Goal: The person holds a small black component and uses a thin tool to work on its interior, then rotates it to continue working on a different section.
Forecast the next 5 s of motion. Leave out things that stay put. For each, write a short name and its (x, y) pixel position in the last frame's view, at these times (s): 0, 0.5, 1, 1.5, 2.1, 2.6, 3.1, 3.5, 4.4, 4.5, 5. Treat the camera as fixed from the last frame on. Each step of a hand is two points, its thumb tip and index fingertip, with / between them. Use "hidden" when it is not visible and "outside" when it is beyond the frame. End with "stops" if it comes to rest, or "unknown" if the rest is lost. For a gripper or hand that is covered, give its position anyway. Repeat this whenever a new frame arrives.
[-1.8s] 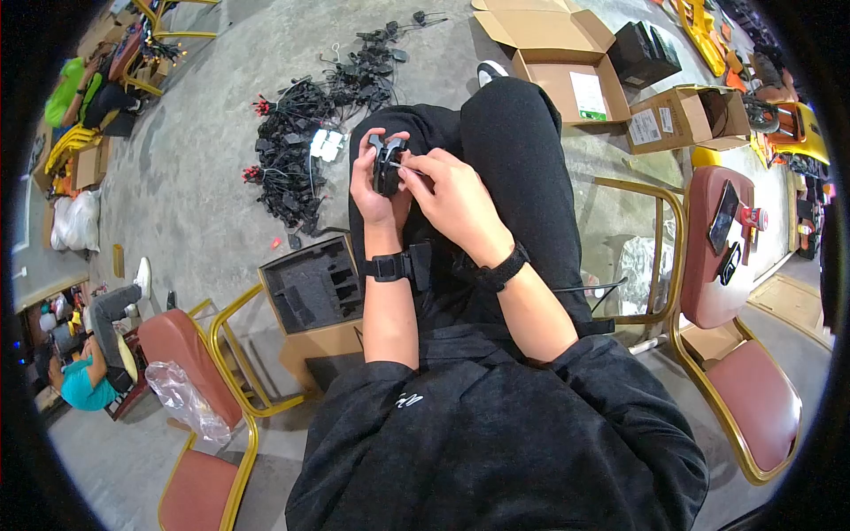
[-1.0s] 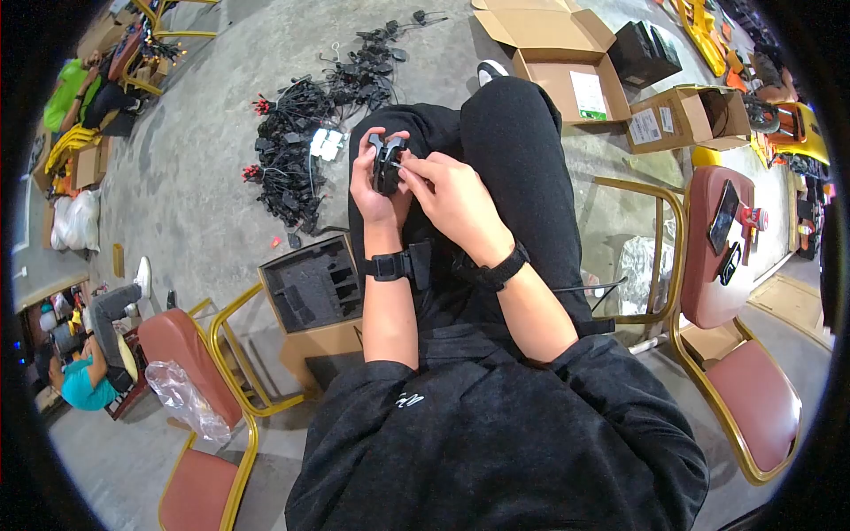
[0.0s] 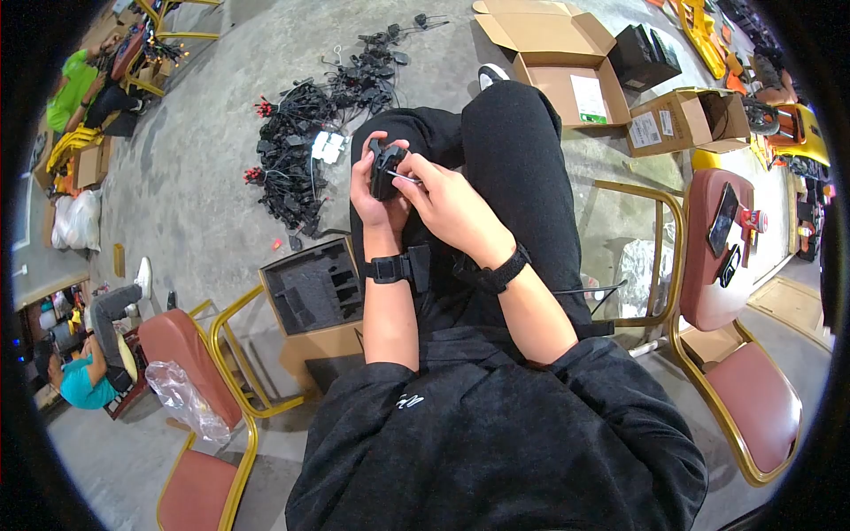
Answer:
right hand: (402, 180)/(407, 175) (396, 187)/(396, 189) (398, 187)/(401, 181) (398, 185)/(400, 182) (398, 190)/(400, 182) (400, 190)/(404, 186) (402, 187)/(401, 179) (403, 191)/(407, 187) (401, 189)/(408, 187) (401, 189)/(407, 187) (395, 193)/(397, 198)

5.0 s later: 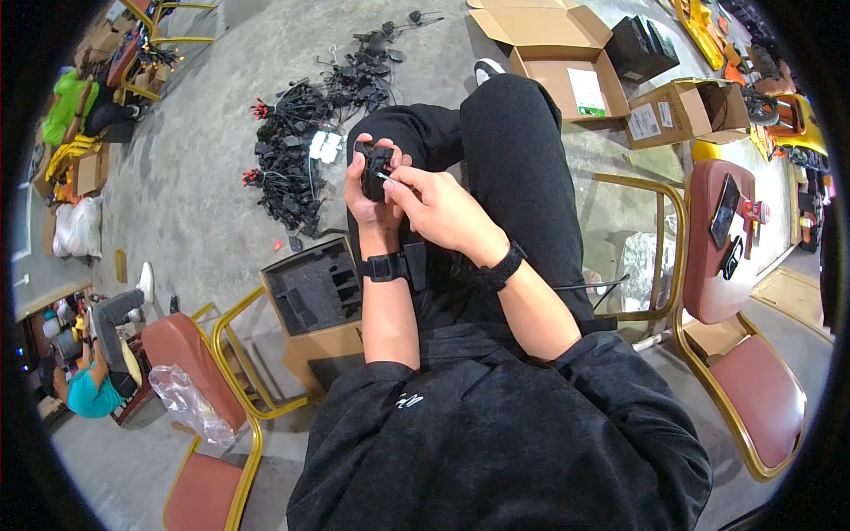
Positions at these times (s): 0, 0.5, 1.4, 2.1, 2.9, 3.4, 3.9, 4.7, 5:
left hand: (350, 158)/(365, 137) (362, 152)/(385, 133) (365, 149)/(400, 156) (365, 153)/(399, 151) (369, 154)/(395, 160) (369, 153)/(398, 161) (370, 151)/(391, 146) stops
right hand: (391, 190)/(394, 195) (397, 186)/(399, 182) (399, 177)/(403, 180) (404, 183)/(410, 180) (406, 184)/(410, 185) (402, 180)/(407, 175) (405, 180)/(408, 173) (400, 185)/(405, 177) (403, 192)/(407, 185)

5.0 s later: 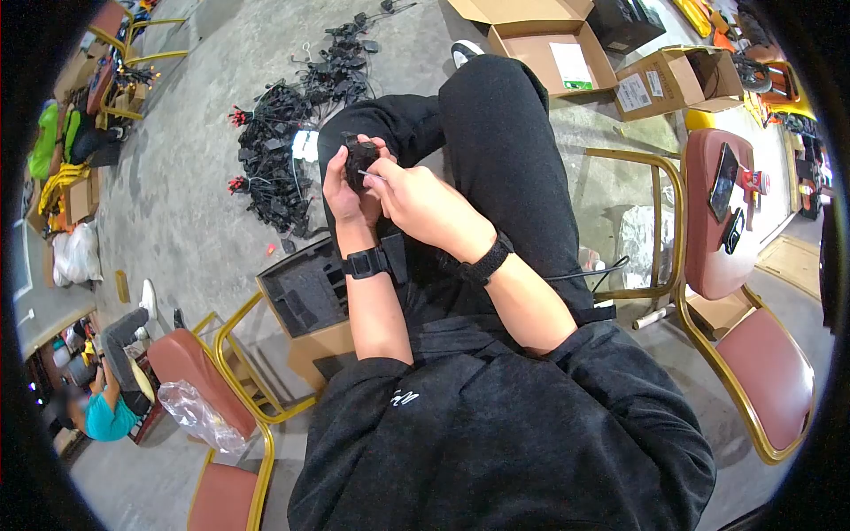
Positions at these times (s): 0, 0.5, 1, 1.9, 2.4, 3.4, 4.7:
small black plastic component: (360, 163) (367, 160) (368, 162) (364, 158) (359, 165) (360, 161) (332, 177)
thin metal hex key: (382, 183) (390, 177) (392, 180) (386, 180) (384, 178) (385, 181) (354, 196)
left hand: (336, 149)/(363, 140) (339, 139)/(380, 146) (349, 140)/(381, 148) (342, 135)/(370, 145) (336, 143)/(359, 148) (337, 140)/(360, 150) (309, 158)/(331, 167)
right hand: (376, 190)/(381, 182) (381, 180)/(383, 172) (381, 179)/(382, 172) (376, 180)/(385, 179) (377, 179)/(380, 174) (373, 180)/(377, 175) (344, 200)/(345, 187)

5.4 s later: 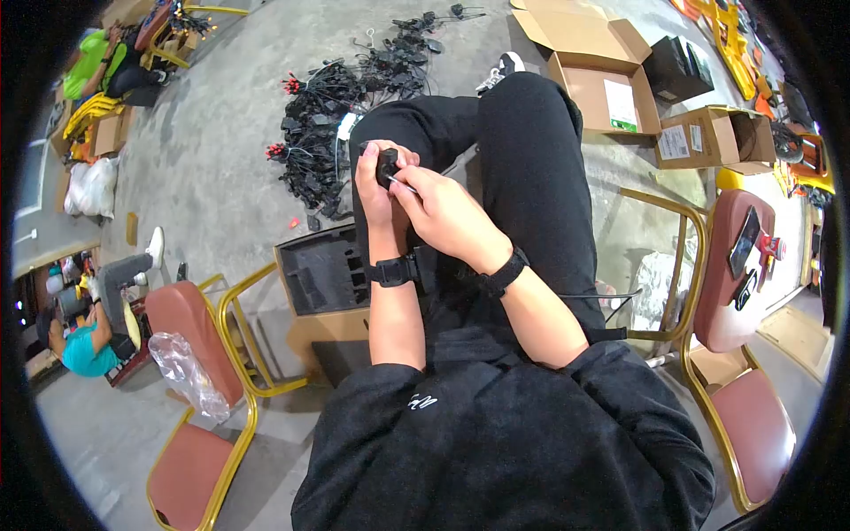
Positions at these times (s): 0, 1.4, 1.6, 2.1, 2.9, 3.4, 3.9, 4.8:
small black plastic component: (386, 167) (408, 156) (411, 159) (410, 156) (413, 155) (414, 156) (409, 154) (397, 159)
thin metal hex key: (412, 190) (434, 181) (430, 182) (432, 179) (429, 181) (431, 179) (430, 181) (431, 168)
left hand: (365, 146)/(389, 156) (391, 135)/(408, 149) (394, 135)/(411, 150) (394, 133)/(415, 147) (399, 133)/(413, 145) (403, 133)/(415, 141) (392, 130)/(410, 137) (370, 131)/(395, 137)
right hand: (399, 188)/(401, 182) (421, 178)/(427, 175) (421, 181)/(425, 180) (420, 177)/(427, 173) (420, 180)/(424, 179) (423, 176)/(428, 169) (417, 178)/(419, 175) (425, 171)/(428, 168)

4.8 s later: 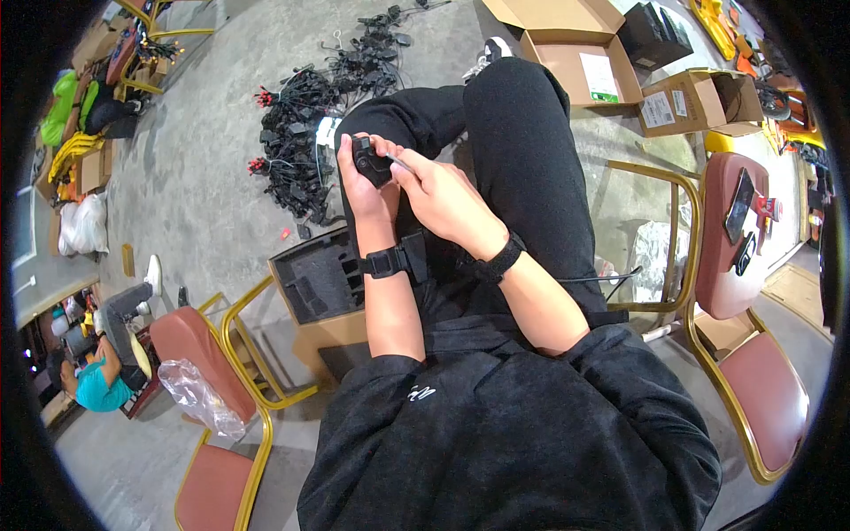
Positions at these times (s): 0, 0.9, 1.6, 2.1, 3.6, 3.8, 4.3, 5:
thin metal hex key: (405, 167) (395, 173) (400, 180) (397, 176) (405, 168) (399, 182) (402, 182) (396, 187)
left hand: (340, 138)/(366, 140) (348, 135)/(372, 141) (353, 137)/(376, 143) (345, 138)/(374, 150) (353, 139)/(373, 150) (354, 138)/(375, 151) (357, 138)/(383, 151) (354, 139)/(374, 154)
right hand: (398, 171)/(402, 168) (393, 180)/(397, 172) (385, 184)/(395, 175) (391, 180)/(392, 176) (391, 176)/(400, 178) (389, 184)/(399, 180) (392, 183)/(401, 178) (384, 191)/(394, 190)

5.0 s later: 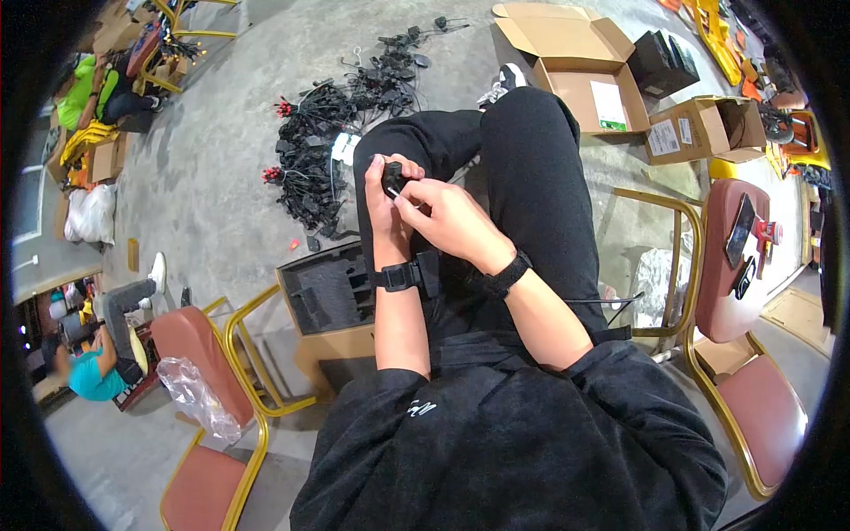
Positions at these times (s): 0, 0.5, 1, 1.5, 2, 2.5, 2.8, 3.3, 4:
right hand: (402, 207)/(410, 207) (408, 202)/(415, 197) (413, 201)/(422, 198) (410, 203)/(415, 203) (412, 199)/(421, 195) (411, 200)/(418, 198) (412, 200)/(419, 198) (412, 199)/(418, 210) (416, 196)/(424, 193)

